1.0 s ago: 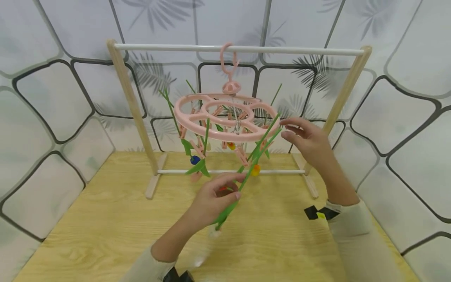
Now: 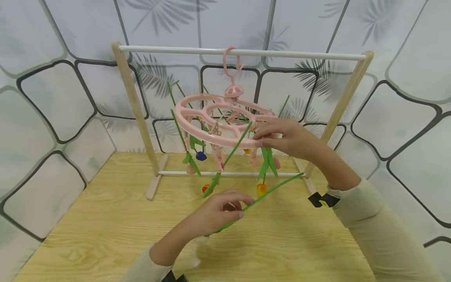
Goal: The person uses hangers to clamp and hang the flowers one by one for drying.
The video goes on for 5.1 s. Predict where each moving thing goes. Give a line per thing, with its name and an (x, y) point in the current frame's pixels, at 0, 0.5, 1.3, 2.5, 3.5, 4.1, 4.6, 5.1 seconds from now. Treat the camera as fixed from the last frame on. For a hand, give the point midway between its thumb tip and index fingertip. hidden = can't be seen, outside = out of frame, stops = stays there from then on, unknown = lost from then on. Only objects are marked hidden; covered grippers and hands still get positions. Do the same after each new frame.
white tulip with long green stem: (249, 206) (247, 206) (247, 207) (245, 205) (246, 202) (243, 187) (246, 177) (245, 176)
left hand: (250, 207) (248, 206) (248, 208) (246, 206) (245, 203) (244, 186) (244, 177) (244, 171)
right hand: (256, 142) (233, 147) (228, 146) (249, 164) (242, 165) (243, 160) stops

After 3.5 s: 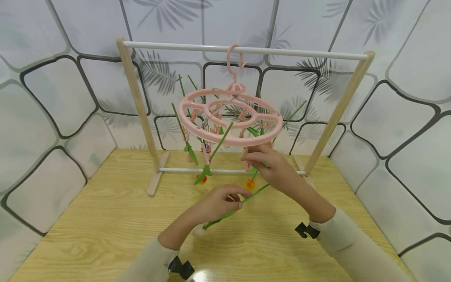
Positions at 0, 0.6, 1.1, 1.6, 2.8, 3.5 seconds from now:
white tulip with long green stem: (247, 199) (245, 184) (248, 173) stops
left hand: (247, 200) (246, 183) (246, 174) (247, 167) stops

